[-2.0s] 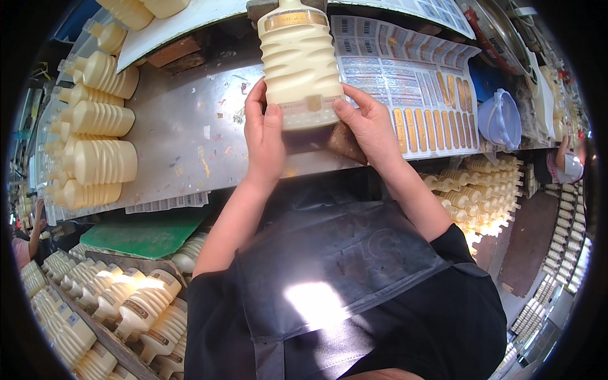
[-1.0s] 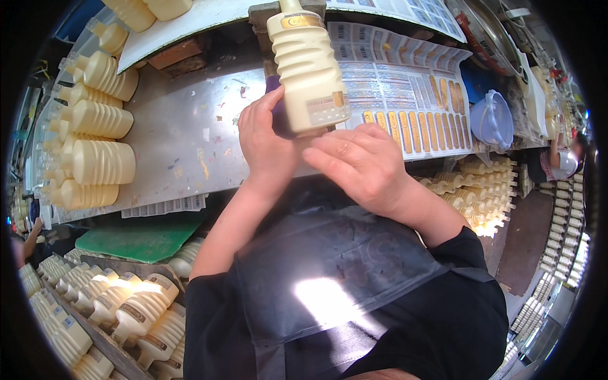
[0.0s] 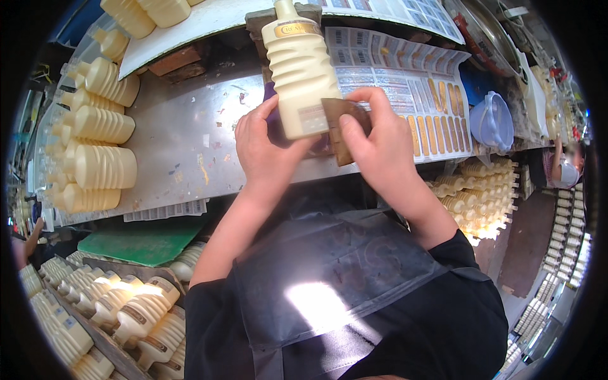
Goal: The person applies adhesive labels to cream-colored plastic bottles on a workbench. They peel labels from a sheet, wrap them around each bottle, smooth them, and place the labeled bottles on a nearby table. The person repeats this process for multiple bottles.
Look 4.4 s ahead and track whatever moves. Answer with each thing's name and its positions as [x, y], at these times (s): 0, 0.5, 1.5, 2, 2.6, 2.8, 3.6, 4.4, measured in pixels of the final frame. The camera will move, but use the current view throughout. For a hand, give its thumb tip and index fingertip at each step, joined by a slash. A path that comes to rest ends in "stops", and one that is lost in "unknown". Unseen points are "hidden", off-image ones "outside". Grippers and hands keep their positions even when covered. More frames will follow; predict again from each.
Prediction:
cream ribbed plastic bottle: [302, 76] [295, 78] [292, 79] [292, 81] [293, 80] [294, 80] [290, 80] [289, 76]
brown flat scraper: [342, 125] [342, 131] [331, 135] [337, 129] [345, 128] [349, 117] [349, 60] [407, 81]
left hand: [307, 135]/[279, 98] [290, 113]/[261, 96] [266, 115]/[262, 94] [302, 141]/[274, 97] [299, 135]/[268, 105] [299, 136]/[267, 106] [291, 137]/[258, 98] [292, 134]/[265, 89]
right hand: [342, 119]/[348, 100] [346, 121]/[348, 108] [340, 128]/[342, 111] [346, 121]/[348, 105] [349, 114]/[350, 105] [355, 99]/[358, 91] [353, 40]/[347, 37] [404, 41]/[399, 43]

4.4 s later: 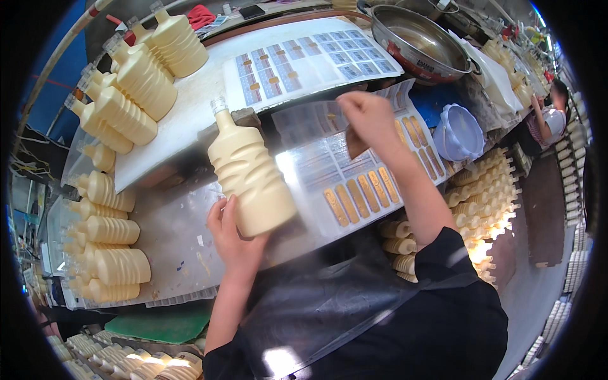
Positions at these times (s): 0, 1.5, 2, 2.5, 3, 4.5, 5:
brown flat scraper: [355, 142] [357, 218] [345, 213] [378, 214] [338, 201] [302, 154] [292, 174]
silver patterned label strip: hidden hidden hidden [334, 196] [276, 180] [242, 146] [242, 147]
left hand: [266, 224]/[232, 195] [331, 220]/[331, 207] [318, 221]/[319, 204] [339, 206]/[324, 177] [266, 185]/[261, 188] [223, 153]/[217, 147] [226, 148]/[219, 144]
right hand: [341, 105]/[338, 107] [349, 191]/[342, 177] [328, 186]/[327, 178] [343, 189]/[344, 188] [288, 181]/[291, 176] [262, 126]/[265, 127] [255, 135]/[263, 132]

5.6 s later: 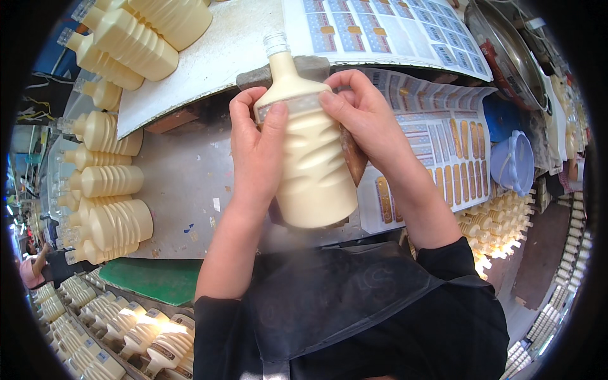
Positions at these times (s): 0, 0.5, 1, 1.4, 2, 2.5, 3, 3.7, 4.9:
brown flat scraper: [354, 157] [364, 167] [359, 188] [348, 158] [368, 151] [368, 163] [368, 165] [357, 152] [361, 152]
silver patterned label strip: [294, 104] [285, 106] [286, 107] [289, 106] [288, 108] [294, 106] [306, 104] [301, 106] [301, 107]
left hand: [279, 103]/[262, 92] [284, 119]/[260, 94] [273, 136]/[272, 110] [256, 109]/[257, 100] [266, 120]/[259, 102] [292, 139]/[268, 111] [309, 138]/[268, 111] [270, 106]/[265, 98] [265, 117]/[259, 101]
right hand: [324, 92]/[325, 88] [335, 108]/[322, 91] [348, 121]/[336, 102] [310, 99]/[324, 87] [342, 87]/[331, 85] [347, 113]/[327, 98] [341, 114]/[328, 98] [325, 95]/[329, 89] [338, 90]/[329, 88]

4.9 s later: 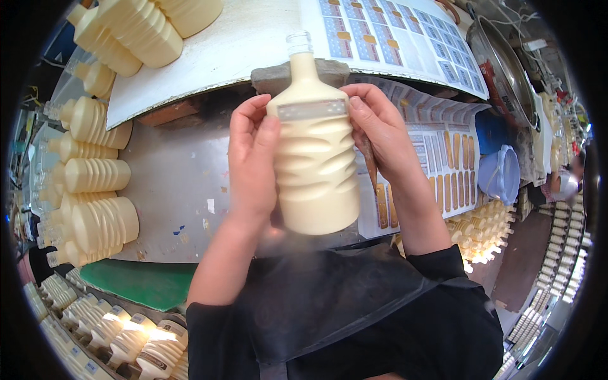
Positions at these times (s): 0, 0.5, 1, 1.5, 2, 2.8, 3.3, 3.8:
brown flat scraper: [368, 160] [364, 165] [363, 163] [335, 116] [303, 120] [354, 88] [313, 66] [340, 72]
silver patterned label strip: [313, 110] [310, 112] [309, 112] [292, 112] [318, 106] [312, 110] [303, 111] [316, 109]
left hand: [277, 117]/[268, 99] [275, 108]/[271, 99] [276, 107]/[271, 98] [276, 105]/[272, 94] [251, 104]/[277, 94] [269, 102]/[278, 98] [265, 104]/[285, 95] [287, 99]/[286, 99]
right hand: [351, 97]/[339, 93] [339, 102]/[334, 97] [338, 102]/[334, 98] [346, 109]/[352, 83] [324, 149]/[314, 134] [361, 79]/[368, 59] [326, 66]/[328, 35] [346, 63]/[349, 42]

